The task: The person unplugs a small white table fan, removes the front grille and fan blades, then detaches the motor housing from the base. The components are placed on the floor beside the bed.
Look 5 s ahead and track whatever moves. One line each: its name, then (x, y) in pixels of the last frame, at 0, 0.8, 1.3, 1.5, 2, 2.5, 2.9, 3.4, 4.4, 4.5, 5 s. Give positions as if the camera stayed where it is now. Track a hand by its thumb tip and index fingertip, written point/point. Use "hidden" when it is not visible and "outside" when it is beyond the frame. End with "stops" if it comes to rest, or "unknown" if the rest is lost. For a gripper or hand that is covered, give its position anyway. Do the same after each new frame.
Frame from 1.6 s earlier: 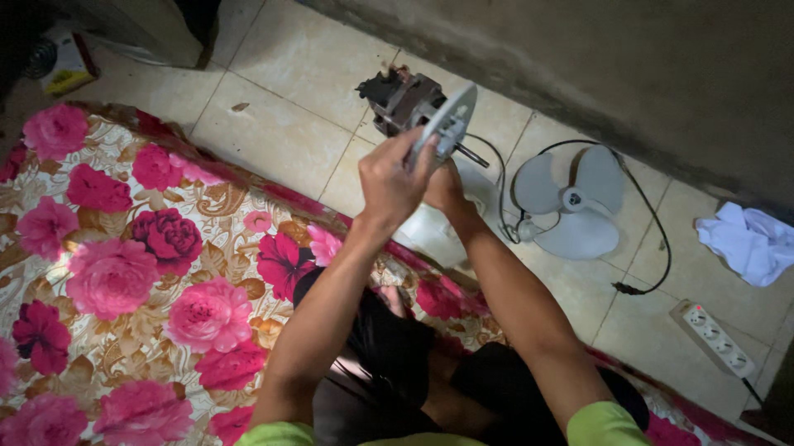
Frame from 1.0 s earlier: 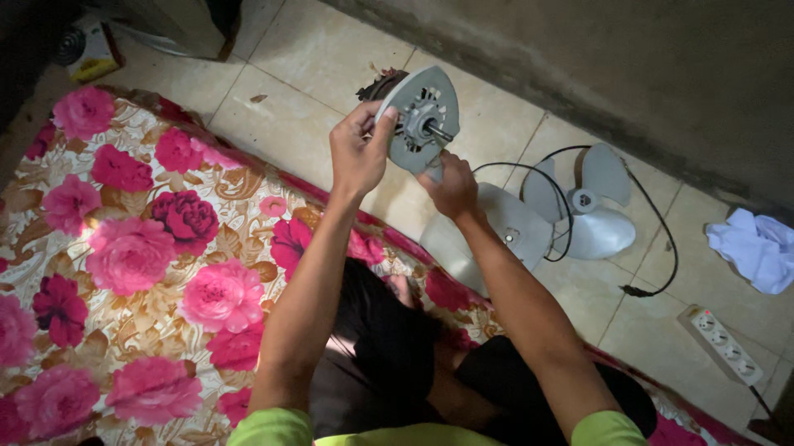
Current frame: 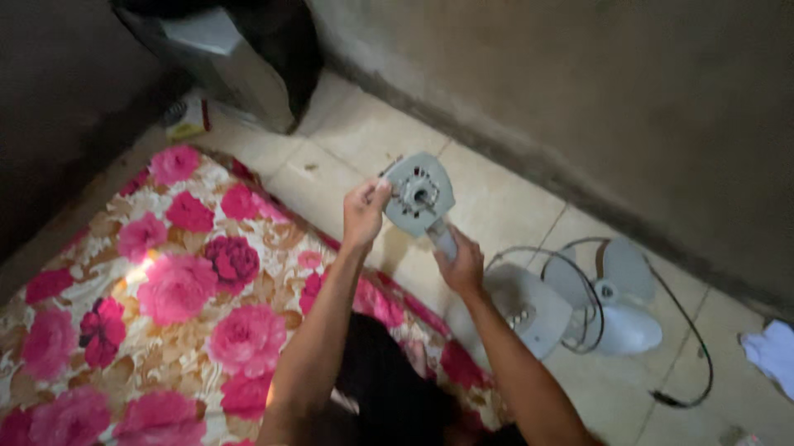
grey table fan body with exposed motor: (419, 197) (401, 200) (401, 198) (401, 198) (403, 198) stops
left hand: (386, 184)/(393, 187) (369, 191)/(377, 190) (370, 193)/(378, 192) (370, 193)/(379, 191) (372, 195)/(380, 192) (374, 197)/(379, 193) (373, 197)/(379, 193) (373, 197)/(381, 195) stops
right hand: (438, 253)/(452, 227) (389, 218)/(413, 187) (384, 202)/(408, 186) (385, 203)/(407, 186) (387, 205)/(408, 186) (387, 207)/(406, 187) (388, 206)/(407, 188) (388, 203)/(406, 189) (389, 207)/(405, 191) (389, 207)/(405, 190) (387, 207)/(411, 193)

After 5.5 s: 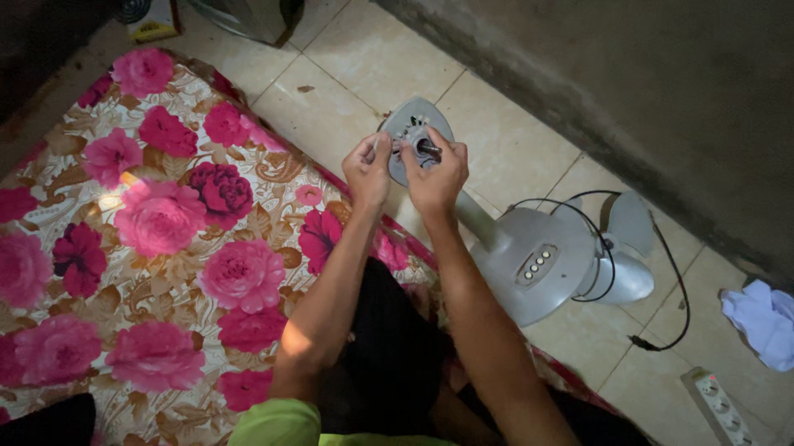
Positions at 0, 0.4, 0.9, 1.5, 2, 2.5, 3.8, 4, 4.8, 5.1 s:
grey table fan body with exposed motor: (417, 141) (417, 145) (416, 148) (426, 151) (431, 151) (433, 153) (473, 160) (476, 160) (474, 168) (462, 161)
left hand: (385, 139)/(389, 135) (384, 141)/(389, 137) (383, 140)/(389, 138) (390, 145)/(395, 143) (397, 145)/(404, 145) (405, 147)/(410, 146) (469, 203)/(464, 180) (494, 190)/(485, 170) (486, 194)/(482, 182) (478, 198)/(475, 190)
right hand: (405, 147)/(430, 128) (405, 149)/(427, 131) (404, 151)/(428, 133) (413, 152)/(436, 145) (418, 154)/(442, 143) (422, 157)/(448, 145) (475, 158)/(498, 147) (474, 164)/(497, 153) (472, 171)/(495, 160) (462, 179)/(480, 152)

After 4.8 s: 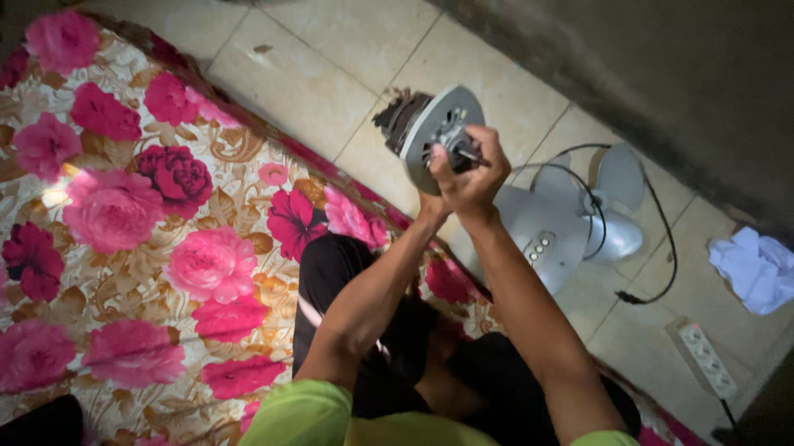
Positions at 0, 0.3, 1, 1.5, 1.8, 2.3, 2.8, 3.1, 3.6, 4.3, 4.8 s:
left hand: (460, 163)/(455, 150) (453, 168)/(450, 158) (461, 180)/(454, 151) (376, 166)/(376, 144) (423, 150)/(419, 130) (426, 144)/(423, 125) (422, 141)/(419, 123) (419, 139)/(417, 122) (420, 141)/(418, 124) (417, 139)/(416, 123) (415, 137)/(413, 121)
right hand: (437, 147)/(462, 133) (426, 158)/(444, 127) (407, 190)/(477, 92) (413, 194)/(485, 99) (417, 194)/(481, 106) (442, 181)/(489, 134) (436, 155)/(471, 134) (434, 173)/(475, 131) (434, 168)/(476, 130) (432, 170)/(469, 129) (435, 173)/(467, 130)

